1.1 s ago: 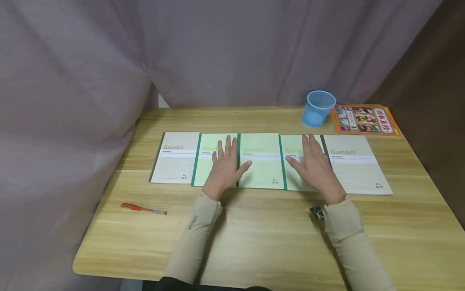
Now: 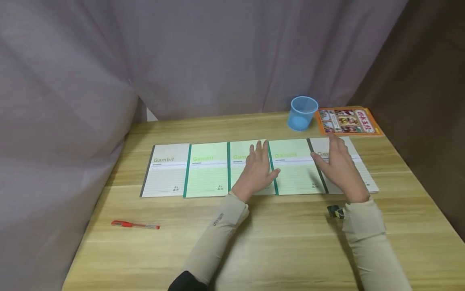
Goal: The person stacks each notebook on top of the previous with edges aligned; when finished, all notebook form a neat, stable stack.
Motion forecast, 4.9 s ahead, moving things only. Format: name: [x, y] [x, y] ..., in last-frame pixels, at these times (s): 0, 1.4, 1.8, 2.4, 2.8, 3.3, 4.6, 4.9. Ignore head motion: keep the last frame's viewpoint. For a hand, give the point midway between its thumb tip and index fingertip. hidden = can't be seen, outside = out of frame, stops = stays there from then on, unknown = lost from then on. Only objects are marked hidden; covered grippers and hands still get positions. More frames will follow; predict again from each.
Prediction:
left hand: [279, 154] [317, 148] [325, 154] [330, 162] [332, 162] [334, 166] [327, 162] [318, 160]
right hand: [328, 141] [366, 149] [364, 161] [366, 166] [368, 172] [372, 176] [374, 165] [366, 162]

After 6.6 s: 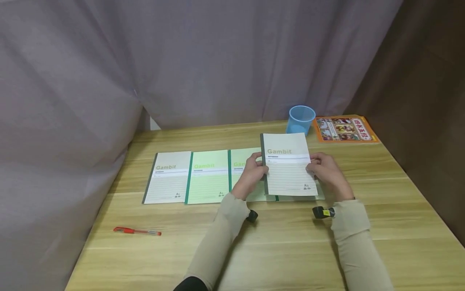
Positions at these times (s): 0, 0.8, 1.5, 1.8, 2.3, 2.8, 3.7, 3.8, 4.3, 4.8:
gray Gambit notebook: [288, 163] [265, 166] [255, 168] [253, 169] [252, 170] stops
left hand: [272, 161] [251, 165] [242, 166] [240, 167] [239, 167] [238, 170] [240, 174] [240, 174] [242, 172] [248, 164]
right hand: [315, 163] [291, 164] [281, 165] [279, 167] [277, 168] [276, 168] [277, 170] [277, 171] [277, 170] [283, 165]

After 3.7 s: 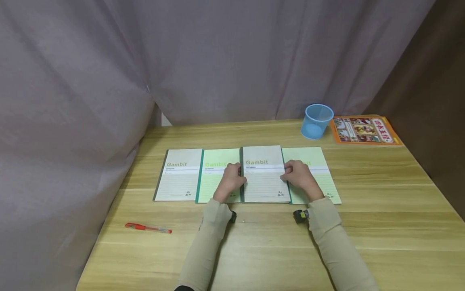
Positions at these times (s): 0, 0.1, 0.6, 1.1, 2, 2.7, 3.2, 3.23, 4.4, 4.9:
left hand: [252, 175] [252, 174] [253, 172] [260, 164] [292, 167] [295, 170] [295, 171] [295, 171] [302, 175] [297, 173]
right hand: [290, 172] [290, 172] [291, 171] [298, 166] [315, 166] [326, 167] [333, 170] [334, 170] [341, 171] [343, 173]

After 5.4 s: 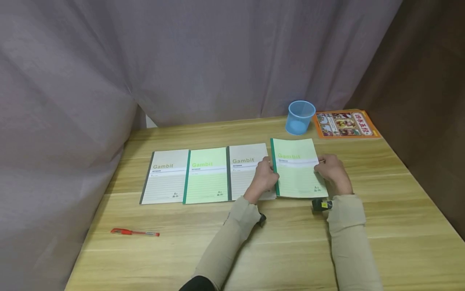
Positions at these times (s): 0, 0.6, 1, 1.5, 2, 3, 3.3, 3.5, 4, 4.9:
green Gambit notebook: [297, 167] [293, 165] [286, 164] [273, 163] [262, 165] [251, 169] stops
left hand: [280, 166] [277, 164] [270, 162] [257, 162] [246, 164] [237, 166] [238, 169] [237, 172] [239, 171] [231, 165]
right hand: [324, 166] [320, 162] [313, 160] [301, 159] [289, 161] [277, 165] stops

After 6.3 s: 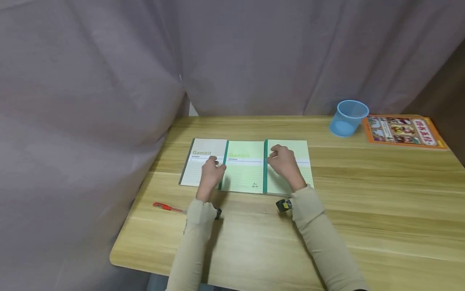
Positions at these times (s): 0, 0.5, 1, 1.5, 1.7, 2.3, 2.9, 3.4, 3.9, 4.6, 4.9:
gray Gambit notebook: [204, 162] [204, 162] [204, 162] [204, 162] [204, 162] [204, 162] [203, 160] [203, 159] [201, 156] [205, 154] [207, 153]
left hand: [228, 161] [215, 160] [207, 159] [196, 160] [192, 160] [190, 161] [190, 162] [193, 166] [191, 164] [193, 161] [196, 160]
right hand: [277, 153] [261, 154] [248, 158] [238, 160] [235, 160] [229, 163] [228, 162] [230, 164] [227, 161] [233, 158] [236, 156]

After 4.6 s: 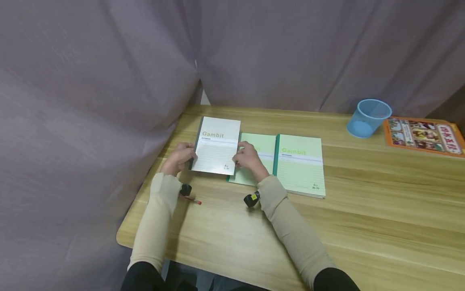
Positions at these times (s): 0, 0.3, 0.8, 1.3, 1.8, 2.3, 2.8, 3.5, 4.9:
gray Gambit notebook: [217, 145] [219, 145] [226, 145] [243, 144] [256, 144] [270, 143] [282, 145] [294, 155] [300, 163]
left hand: [203, 151] [206, 151] [214, 152] [230, 151] [243, 150] [255, 150] [267, 153] [279, 161] [284, 169]
right hand: [243, 151] [247, 150] [254, 149] [273, 148] [286, 147] [299, 148] [312, 150] [325, 160] [331, 167]

